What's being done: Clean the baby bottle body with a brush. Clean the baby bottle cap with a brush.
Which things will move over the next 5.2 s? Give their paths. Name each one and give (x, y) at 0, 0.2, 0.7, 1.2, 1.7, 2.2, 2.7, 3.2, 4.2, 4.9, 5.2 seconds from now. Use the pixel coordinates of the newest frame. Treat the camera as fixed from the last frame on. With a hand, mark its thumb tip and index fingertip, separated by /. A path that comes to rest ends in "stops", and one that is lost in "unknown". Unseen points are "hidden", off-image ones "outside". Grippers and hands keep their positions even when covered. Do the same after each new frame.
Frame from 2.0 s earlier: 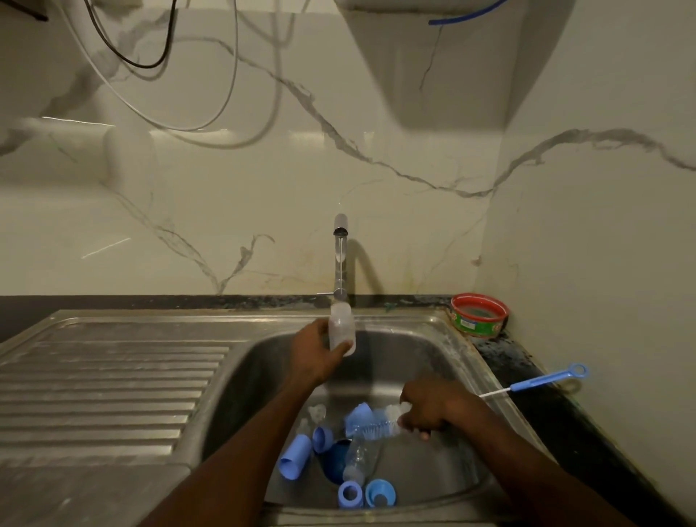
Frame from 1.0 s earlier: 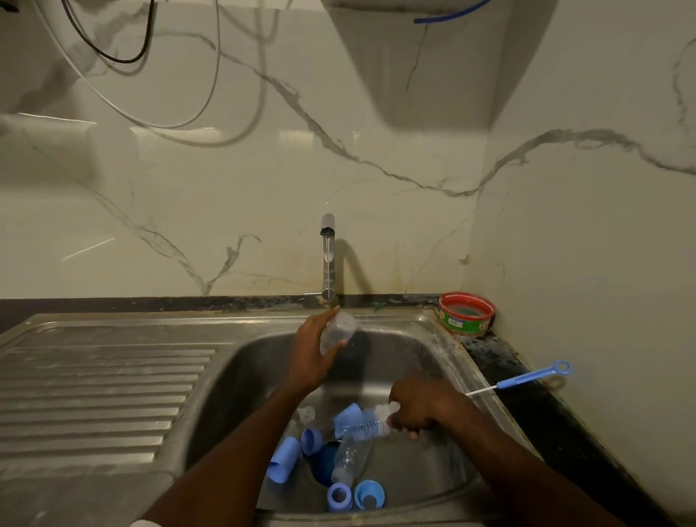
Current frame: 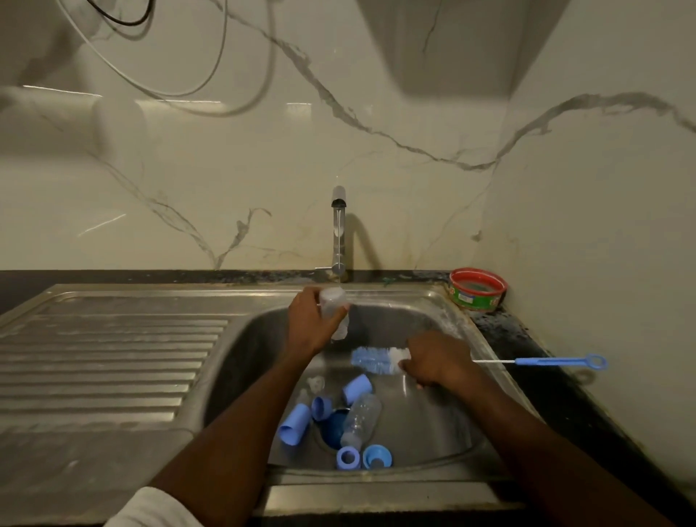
blue bottle brush: (484, 361) (482, 362) (482, 358) (477, 360) (476, 366) (462, 361) (268, 313) (159, 317) (166, 328) (197, 319) (307, 337)
clear baby bottle: (335, 313) (331, 319) (323, 337) (312, 305) (313, 350) (284, 342) outside outside outside outside outside
left hand: (344, 307)/(331, 296) (341, 316)/(320, 295) (332, 342)/(318, 327) (327, 311)/(304, 287) (322, 349)/(309, 329) (300, 334)/(278, 313) (48, 292)/(6, 272) outside outside (30, 292)/outside (175, 326)/(153, 286)
right hand: (401, 356)/(407, 349) (398, 353)/(403, 340) (399, 347)/(405, 330) (390, 330)/(399, 320) (389, 349)/(398, 332) (366, 336)/(377, 327) (146, 300)/(172, 287) (49, 320)/(66, 306) (63, 334)/(80, 316) (103, 309)/(116, 299) (226, 322)/(237, 311)

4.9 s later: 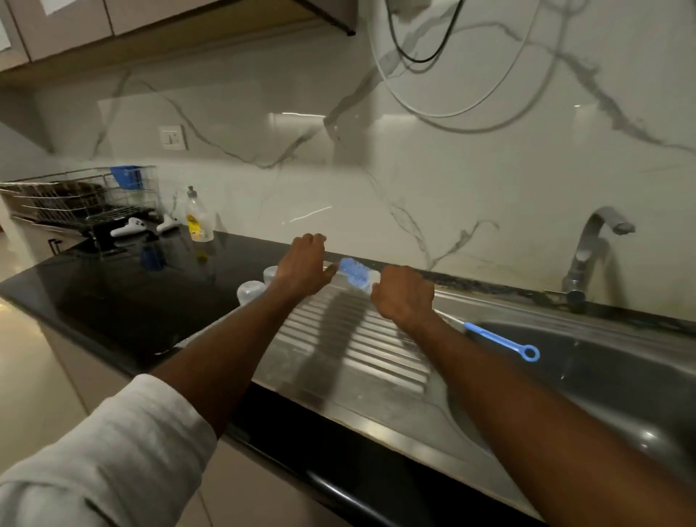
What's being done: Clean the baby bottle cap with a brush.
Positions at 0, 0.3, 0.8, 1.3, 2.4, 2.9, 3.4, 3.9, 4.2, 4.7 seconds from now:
blue bottle brush: (444, 314) (561, 362) outside outside (390, 321) (393, 330) (403, 324) (396, 320) (402, 320) (408, 320)
baby bottle with colorful print: (252, 293) (252, 293) (252, 293) (252, 293) (249, 312) (250, 300) (252, 307) (258, 302) (268, 292) (270, 299)
left hand: (336, 265)/(321, 239) (427, 315)/(411, 278) (542, 395)/(530, 372) (509, 394)/(503, 376) (265, 321)/(224, 288) (262, 312)/(234, 287) (264, 307)/(238, 290) (269, 303)/(246, 288) (279, 294)/(256, 280) (284, 303)/(254, 280)
right hand: (379, 288)/(384, 282) (477, 324)/(483, 316) (637, 407)/(645, 397) (597, 393)/(611, 388) (311, 287)/(318, 279) (318, 291)/(326, 286) (332, 288)/(340, 281) (335, 295)/(340, 288) (340, 294)/(345, 286) (342, 291)/(348, 284)

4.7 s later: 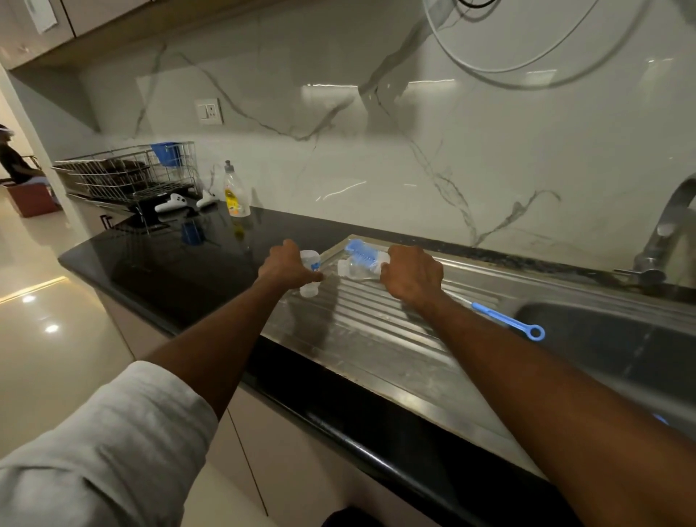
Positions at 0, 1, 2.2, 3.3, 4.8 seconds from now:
blue bottle brush: (456, 298) (474, 294) (466, 304) (471, 309) outside
clear baby bottle: (356, 269) (368, 263) (334, 265) (338, 261) (381, 262)
left hand: (324, 277)/(294, 254) (365, 265)/(355, 242) (342, 268)/(331, 247) (351, 263)/(330, 242) outside/(653, 442)
right hand: (385, 266)/(391, 258) (413, 255)/(421, 251) (404, 265)/(411, 265) (406, 272)/(414, 268) outside

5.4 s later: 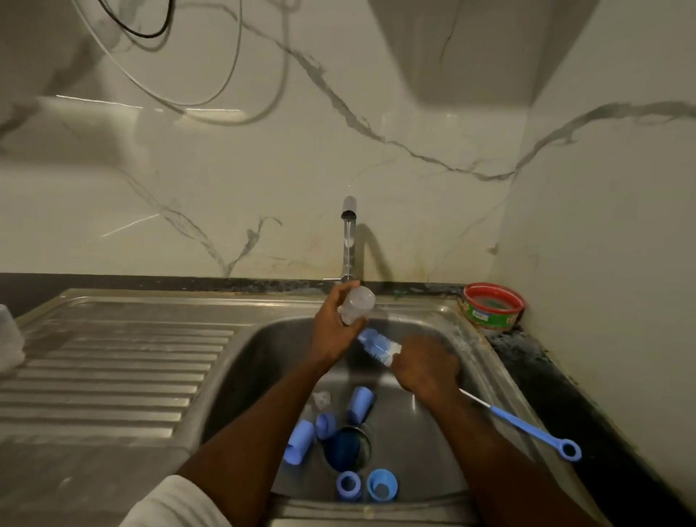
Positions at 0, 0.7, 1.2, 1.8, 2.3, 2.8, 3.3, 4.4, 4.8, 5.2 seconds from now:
blue bottle brush: (470, 396) (465, 380) (470, 362) (452, 357) (450, 360) (460, 359) (463, 364) (465, 371) (459, 369) (452, 370)
clear baby bottle: (357, 304) (338, 317) (357, 324) (351, 328) (356, 331) (357, 320) (351, 318) (341, 311) (345, 311) (358, 315)
left hand: (369, 319)/(358, 287) (330, 302)/(331, 306) (366, 329)/(359, 305) (360, 337)/(347, 309) (362, 343)/(353, 314) (362, 333)/(354, 304) (357, 327)/(348, 303) (354, 324)/(341, 301) (354, 313)/(350, 305) (357, 317)/(359, 314)
right hand: (399, 355)/(407, 349) (392, 319)/(406, 311) (395, 313)/(402, 303) (375, 312)/(380, 300) (375, 311)/(381, 298) (386, 306)/(392, 300) (390, 311)/(394, 299) (387, 316)/(393, 310) (385, 322)/(393, 307) (378, 324)/(379, 311)

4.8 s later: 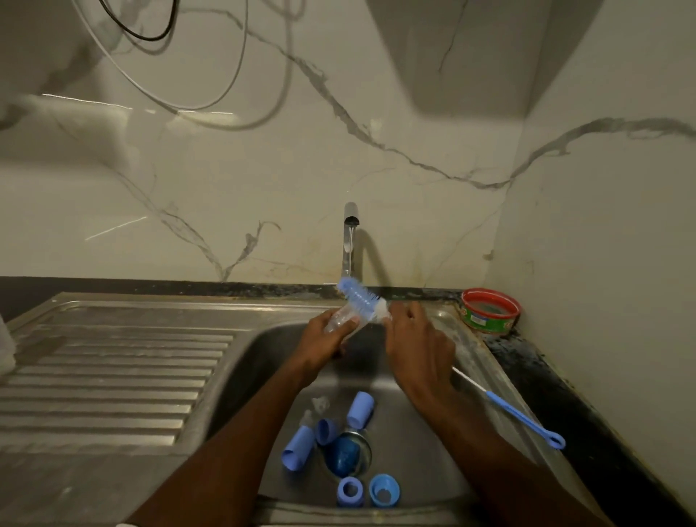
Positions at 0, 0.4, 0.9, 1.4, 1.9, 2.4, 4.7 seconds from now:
left hand: (355, 318)/(350, 310) (358, 322)/(360, 319) (336, 330)/(340, 326) (350, 326)/(352, 322) (352, 330)/(347, 320) (343, 334)/(337, 314) (352, 326)/(344, 314)
right hand: (387, 327)/(394, 312) (379, 328)/(380, 316) (370, 331)/(371, 317) (389, 316)/(391, 304) (392, 317)/(396, 307) (380, 331)/(385, 317) (385, 322)/(390, 310)

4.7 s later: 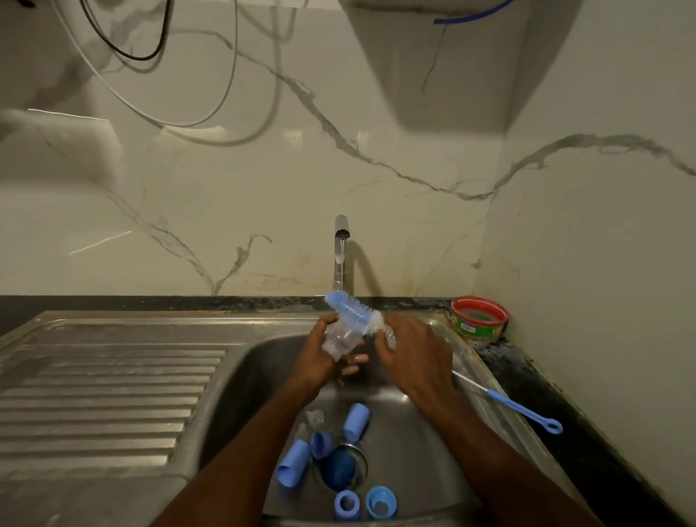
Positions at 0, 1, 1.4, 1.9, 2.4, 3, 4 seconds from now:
blue bottle brush: (459, 375) (466, 381) (465, 382) (471, 385) (467, 394) (462, 391) (451, 370)
clear baby bottle: (344, 338) (351, 341) (350, 343) (354, 346) (351, 342) (358, 350) (359, 350)
left hand: (344, 337)/(336, 325) (345, 354)/(342, 333) (342, 349)/(337, 328) (344, 352)/(340, 339) (346, 348)/(340, 330) (352, 347)/(353, 338) (367, 344)/(354, 348)
right hand: (377, 332)/(382, 320) (386, 334)/(393, 325) (382, 336)/(391, 325) (395, 338)/(404, 329) (390, 341)/(401, 334) (384, 343)/(391, 333) (378, 337)/(373, 323)

